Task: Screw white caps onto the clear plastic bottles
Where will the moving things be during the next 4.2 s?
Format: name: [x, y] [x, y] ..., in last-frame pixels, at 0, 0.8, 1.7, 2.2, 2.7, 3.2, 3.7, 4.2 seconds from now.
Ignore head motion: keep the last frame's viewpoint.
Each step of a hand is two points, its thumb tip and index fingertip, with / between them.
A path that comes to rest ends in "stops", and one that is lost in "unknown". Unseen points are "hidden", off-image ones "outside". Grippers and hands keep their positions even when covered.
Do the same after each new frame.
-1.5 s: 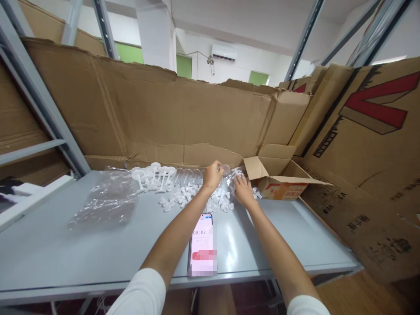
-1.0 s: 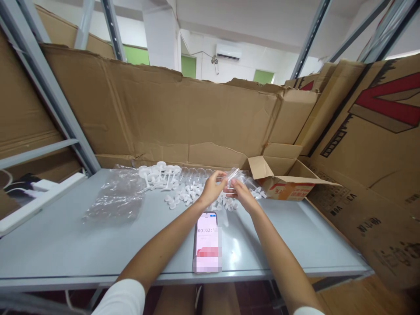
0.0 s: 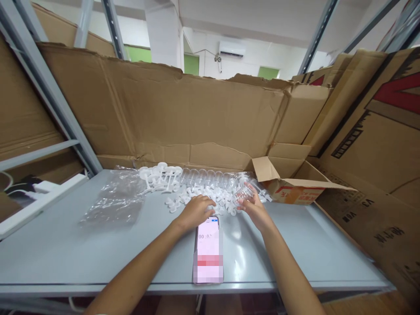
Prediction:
clear ribbed plastic bottle: [243, 194] [233, 202] [231, 203] [230, 204] stops
right hand: [241, 200]/[245, 184] [237, 201]/[235, 196] [234, 206]/[238, 195] [236, 203]/[236, 199] [235, 203]/[235, 201] [235, 202]/[235, 200] stops

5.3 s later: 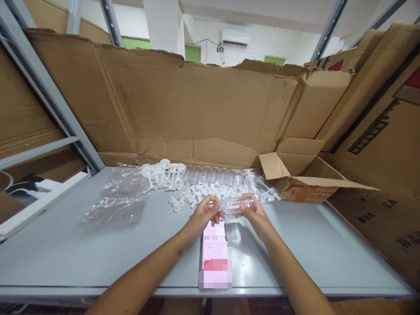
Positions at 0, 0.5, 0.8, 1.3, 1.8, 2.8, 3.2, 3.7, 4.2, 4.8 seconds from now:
clear ribbed plastic bottle: [238, 206] [236, 207] [236, 207] [237, 204] [236, 206] [245, 197] [258, 193] [242, 203] [236, 208] [238, 210]
left hand: [219, 204]/[219, 206] [220, 216]/[222, 214] [222, 213]/[219, 207] [219, 209]/[220, 203] [220, 210]/[221, 205] [218, 206]/[220, 204] [221, 220]/[221, 217] [217, 205]/[217, 198] [220, 207]/[220, 201] [218, 208]/[221, 201]
right hand: [242, 205]/[244, 200] [243, 200]/[241, 205] [242, 200]/[240, 204] [241, 204]/[243, 200] [242, 202]/[241, 202] [247, 198]/[248, 193] [260, 194]/[261, 189] [245, 208]/[248, 198] [241, 217]/[240, 203] [239, 214]/[235, 202]

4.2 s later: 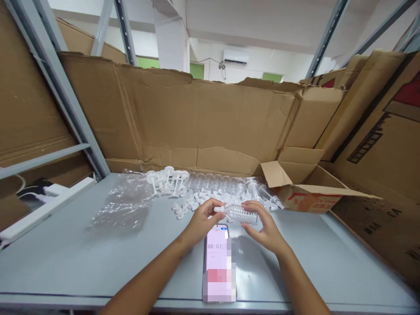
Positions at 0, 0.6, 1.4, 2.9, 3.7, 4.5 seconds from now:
clear ribbed plastic bottle: [241, 214] [243, 216] [242, 217] [237, 218] [243, 226] [238, 220]
white bottle cap: [219, 209] [221, 210] [220, 213] [217, 210] [224, 223] [216, 211]
left hand: [224, 213]/[224, 208] [223, 215]/[226, 208] [223, 218]/[225, 211] [222, 209]/[223, 212] [224, 226]/[227, 222] [222, 211]/[220, 212]
right hand: [245, 224]/[244, 209] [243, 221]/[239, 209] [242, 224]/[239, 209] [239, 226]/[237, 210] [245, 214]/[237, 225] [238, 231]/[235, 214]

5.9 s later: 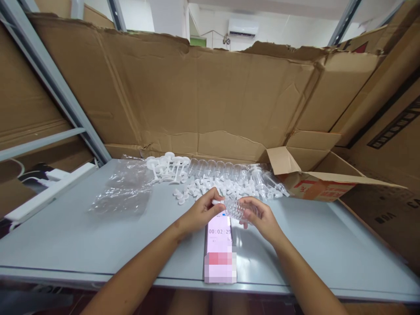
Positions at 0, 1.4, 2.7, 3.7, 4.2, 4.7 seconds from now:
clear ribbed plastic bottle: [239, 211] [243, 219] [240, 207] [253, 191] [250, 194] [250, 197]
left hand: [224, 205]/[218, 204] [224, 207]/[222, 208] [224, 201]/[219, 203] [209, 200]/[213, 197] [219, 200]/[220, 193] [216, 197]/[219, 191]
right hand: [244, 209]/[239, 205] [246, 207]/[238, 222] [238, 217]/[237, 197] [255, 195]/[252, 187] [250, 200]/[248, 186] [250, 202]/[246, 190]

